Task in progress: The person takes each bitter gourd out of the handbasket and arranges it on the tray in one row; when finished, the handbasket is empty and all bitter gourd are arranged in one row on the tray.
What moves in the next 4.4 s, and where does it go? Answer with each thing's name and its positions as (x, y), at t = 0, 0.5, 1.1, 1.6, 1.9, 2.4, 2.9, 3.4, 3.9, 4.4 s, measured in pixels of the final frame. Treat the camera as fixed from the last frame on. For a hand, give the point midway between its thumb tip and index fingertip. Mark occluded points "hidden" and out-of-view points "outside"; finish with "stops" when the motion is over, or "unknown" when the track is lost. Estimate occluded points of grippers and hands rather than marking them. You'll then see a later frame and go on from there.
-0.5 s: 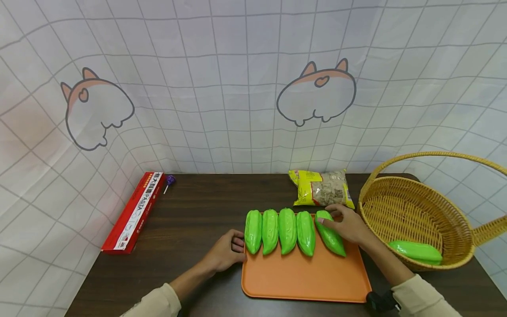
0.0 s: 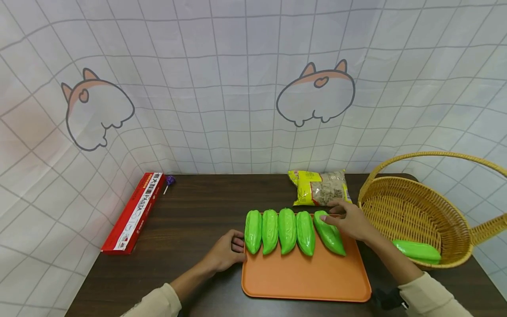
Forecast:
green bitter gourd: (416, 252) (416, 252) (416, 252) (416, 238) (414, 238) (415, 239) (414, 239) (416, 231) (413, 221) (401, 220)
right hand: (321, 209) (350, 205) (378, 219) (380, 203) (385, 208) (389, 218) (392, 221) (397, 213) (402, 201) (396, 203)

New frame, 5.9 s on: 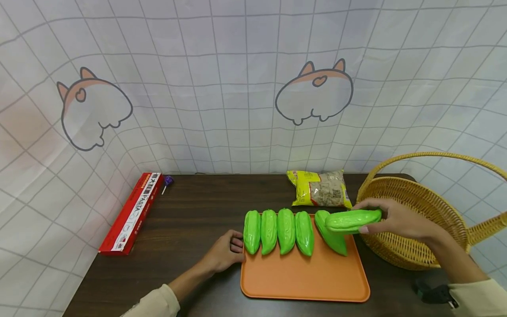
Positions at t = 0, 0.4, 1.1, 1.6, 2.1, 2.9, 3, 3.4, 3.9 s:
green bitter gourd: (353, 220) (340, 221) (334, 219) (336, 220) (339, 224) (341, 235) stops
right hand: (353, 218) (340, 216) (330, 214) (331, 213) (335, 215) (337, 227) stops

